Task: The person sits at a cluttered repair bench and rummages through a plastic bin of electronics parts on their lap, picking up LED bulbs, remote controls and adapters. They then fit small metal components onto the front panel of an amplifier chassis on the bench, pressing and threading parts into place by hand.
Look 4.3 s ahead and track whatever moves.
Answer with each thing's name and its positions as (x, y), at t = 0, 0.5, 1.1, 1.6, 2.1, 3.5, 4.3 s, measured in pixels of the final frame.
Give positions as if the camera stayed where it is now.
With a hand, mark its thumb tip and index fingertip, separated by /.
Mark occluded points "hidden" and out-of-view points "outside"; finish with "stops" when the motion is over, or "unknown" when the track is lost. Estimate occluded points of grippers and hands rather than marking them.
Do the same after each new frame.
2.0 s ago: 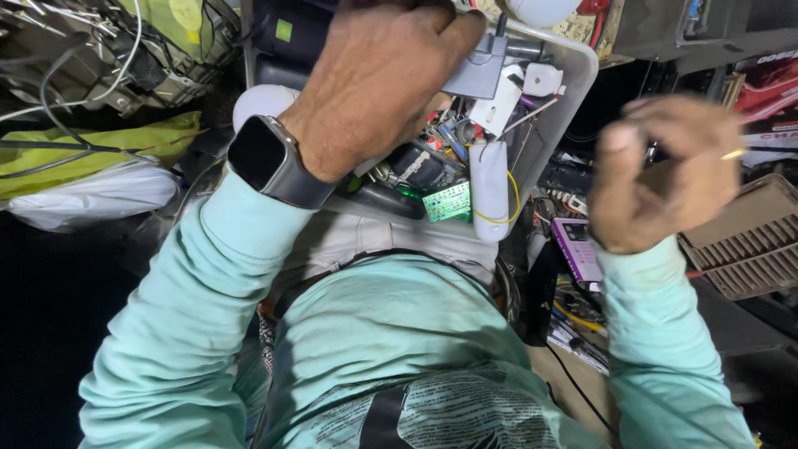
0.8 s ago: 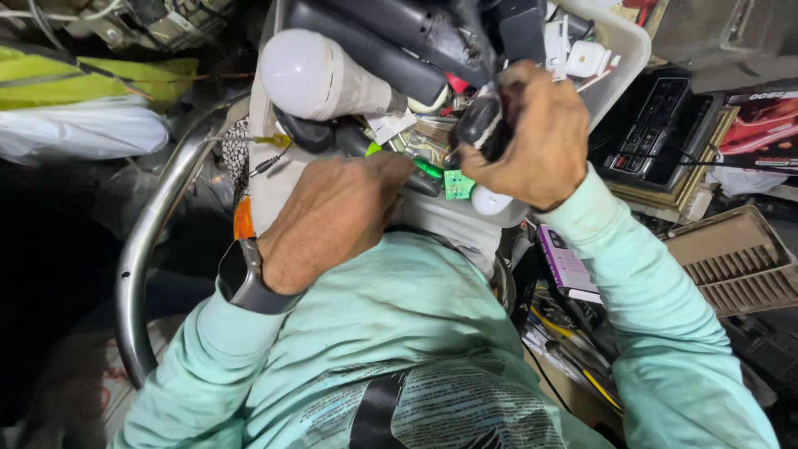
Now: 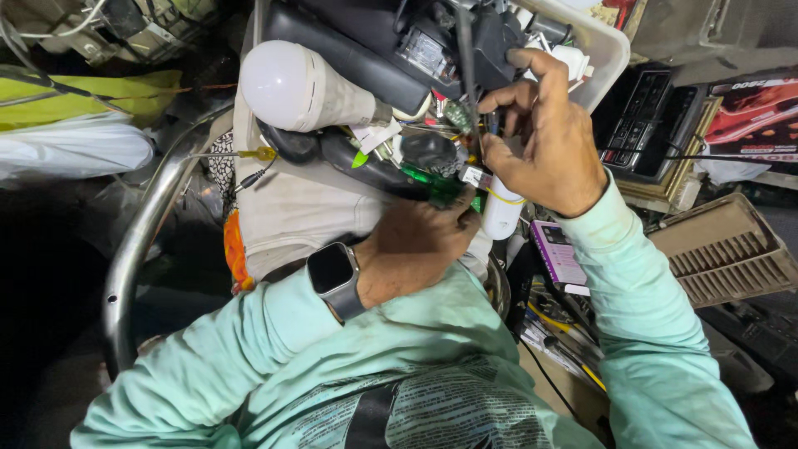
white oblong plastic device: (504, 203) (514, 191) (508, 170) (523, 140) (509, 117) stops
green-handled screwdriver: (426, 180) (426, 180) (426, 180) (426, 180) (426, 180) (456, 173) (431, 201)
black trimmer with green button: (368, 166) (368, 166) (368, 166) (393, 165) (412, 164) (314, 139) hidden
small green circuit board with yellow wire: (449, 195) (465, 221) hidden hidden hidden hidden hidden
left hand: (449, 238)/(466, 215) (439, 217)/(445, 207) (444, 127)/(461, 99) (423, 192)/(428, 168) (414, 209)/(415, 183) (289, 121)/(301, 76) (410, 218)/(420, 178)
right hand: (499, 136)/(525, 61) (537, 131)/(554, 115) (513, 181)/(516, 157) (501, 198)/(500, 159) (514, 184)/(517, 163) (469, 185)/(498, 164) (444, 222)/(462, 193)

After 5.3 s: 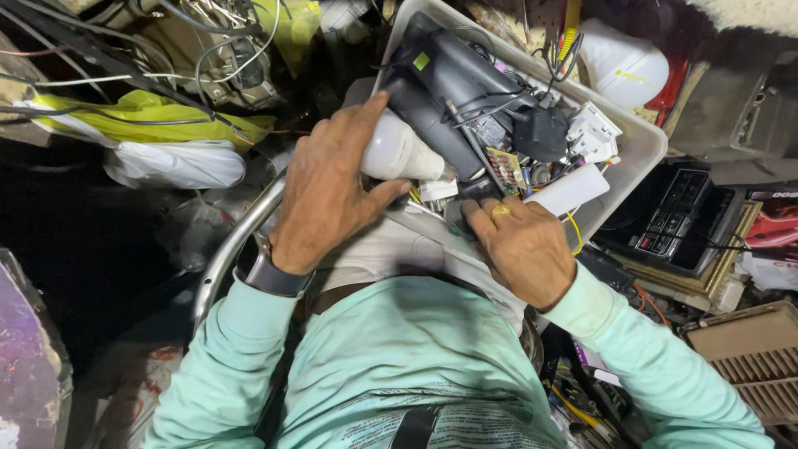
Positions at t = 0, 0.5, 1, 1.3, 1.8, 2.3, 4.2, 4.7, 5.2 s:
white LED bulb: (397, 150) (508, 232) (682, 174) (699, 201) (715, 212) (553, 222) hidden hidden hidden
white LED bulb: (621, 67) (621, 67) (621, 67) (588, 73) (517, 85) (419, 101) hidden hidden hidden
left hand: (408, 189)/(387, 96) (447, 216)/(438, 132) (570, 76)/(624, 44) (661, 87)/(693, 75) (677, 85)/(716, 62) (457, 126)/(424, 37) (282, 94)/(278, 79) (291, 111)/(284, 95) (255, 70)/(265, 61)
right hand: (472, 238)/(470, 201) (486, 251)/(517, 181) (663, 192)/(725, 126) (696, 209)/(746, 154) (709, 243)/(737, 165) (548, 243)/(519, 100) unknown

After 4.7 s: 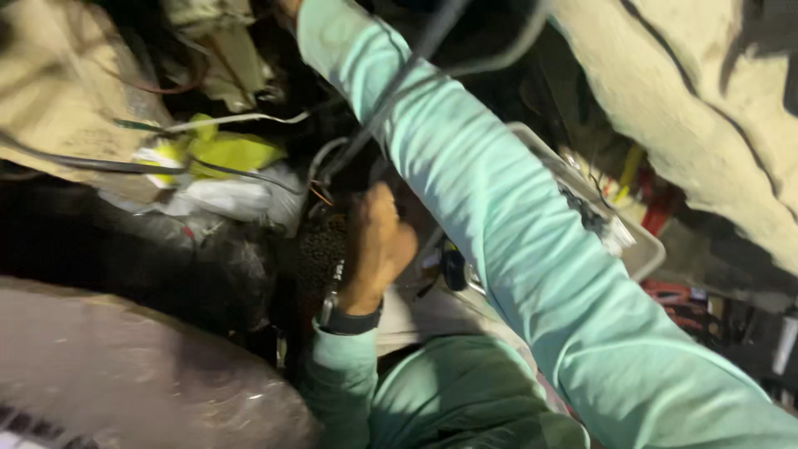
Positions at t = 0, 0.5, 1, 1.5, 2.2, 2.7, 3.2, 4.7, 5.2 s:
bunch of black remote controls: (527, 202) (527, 202) (510, 193) (507, 195) (585, 246) (660, 305) (672, 310) (664, 294) (663, 289)
left hand: (408, 209)/(400, 189) (438, 199)/(433, 183) (437, 210)/(436, 180) (445, 222)/(447, 191) (444, 217)/(440, 188) (496, 225)/(511, 218) (512, 248)/(524, 220) (531, 257)/(537, 218) (515, 244)/(531, 214)

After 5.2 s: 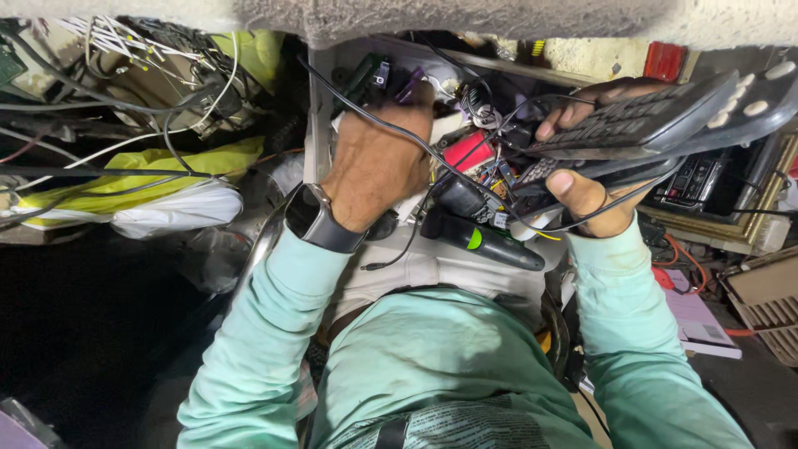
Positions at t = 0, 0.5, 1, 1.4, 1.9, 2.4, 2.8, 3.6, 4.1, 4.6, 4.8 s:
bunch of black remote controls: (648, 131) (646, 130) (650, 122) (650, 121) (657, 122) (608, 155) (562, 137) (469, 121) (448, 139) stops
white trimmer body with black tip: (398, 143) (398, 143) (398, 143) (454, 117) (461, 120) (427, 81) (367, 93) (360, 147) (369, 164) (418, 146) (410, 166)
metal audio jack plug: hidden hidden hidden hidden hidden hidden hidden hidden hidden (514, 140) (676, 106)
left hand: (413, 149)/(416, 104) (399, 143)/(414, 76) (424, 138)/(433, 85) (422, 149)/(419, 102) (450, 152)/(445, 99) (462, 117)/(439, 64) (421, 99)/(402, 88) (380, 155)/(330, 103) (395, 170)/(360, 117) (405, 159)/(383, 91) (307, 173)/(294, 141)
right hand: (554, 175)/(617, 103) (556, 172)/(613, 104) (561, 166)/(623, 99) (560, 166)/(624, 100) (563, 169)/(623, 101) (534, 188)/(587, 114) (499, 163)/(546, 103) (454, 166)/(503, 65) (427, 226)/(420, 188) (531, 158)/(541, 137) (705, 154)/(678, 144)

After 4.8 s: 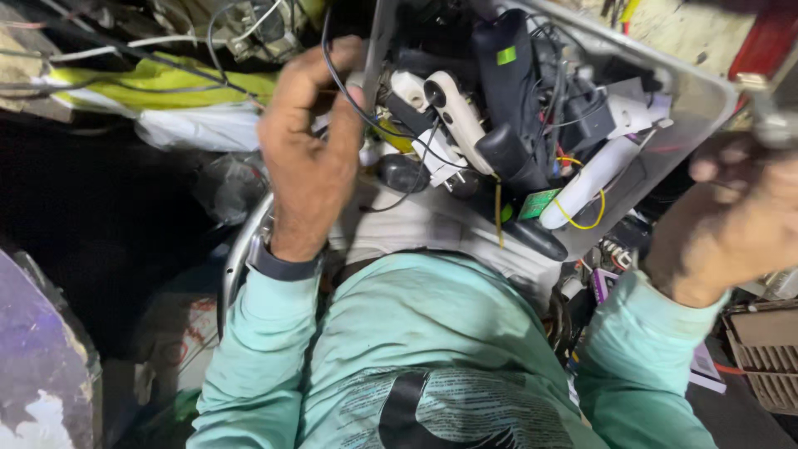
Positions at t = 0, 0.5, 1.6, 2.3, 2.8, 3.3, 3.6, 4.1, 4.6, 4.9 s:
translucent plastic parts bin: (530, 118) (527, 106) outside hidden hidden hidden hidden hidden hidden hidden
white trimmer body with black tip: (459, 121) (459, 121) outside hidden hidden hidden hidden hidden hidden hidden
metal audio jack plug: (763, 106) hidden hidden hidden outside outside outside outside outside outside
left hand: (356, 99)/(349, 61) (403, 114)/(400, 84) (300, 61)/(286, 32) outside outside outside unknown
right hand: (782, 163)/(751, 149) (660, 206)/(626, 173) outside outside/(605, 10) outside unknown

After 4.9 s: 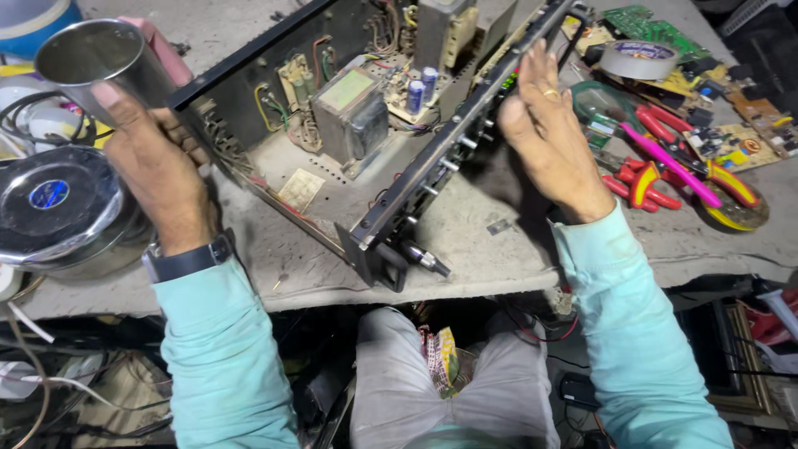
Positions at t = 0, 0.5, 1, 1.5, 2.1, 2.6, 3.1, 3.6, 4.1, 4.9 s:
metal audio jack plug: (428, 261) (429, 259) (431, 258) (432, 257) (432, 257) (432, 257) (432, 257) (432, 257) (432, 257) (447, 259)
left hand: (103, 106)/(179, 135) (68, 195)/(107, 145) (175, 436)/(153, 353) unknown
right hand: (494, 113)/(524, 48) (405, 220)/(419, 210) (407, 225)/(417, 218) (465, 184)/(475, 174) (487, 130)/(503, 135) (487, 113)/(499, 138) (505, 143)/(523, 139) (503, 132)/(517, 135) (520, 107)/(536, 112) (442, 266)/(460, 257)

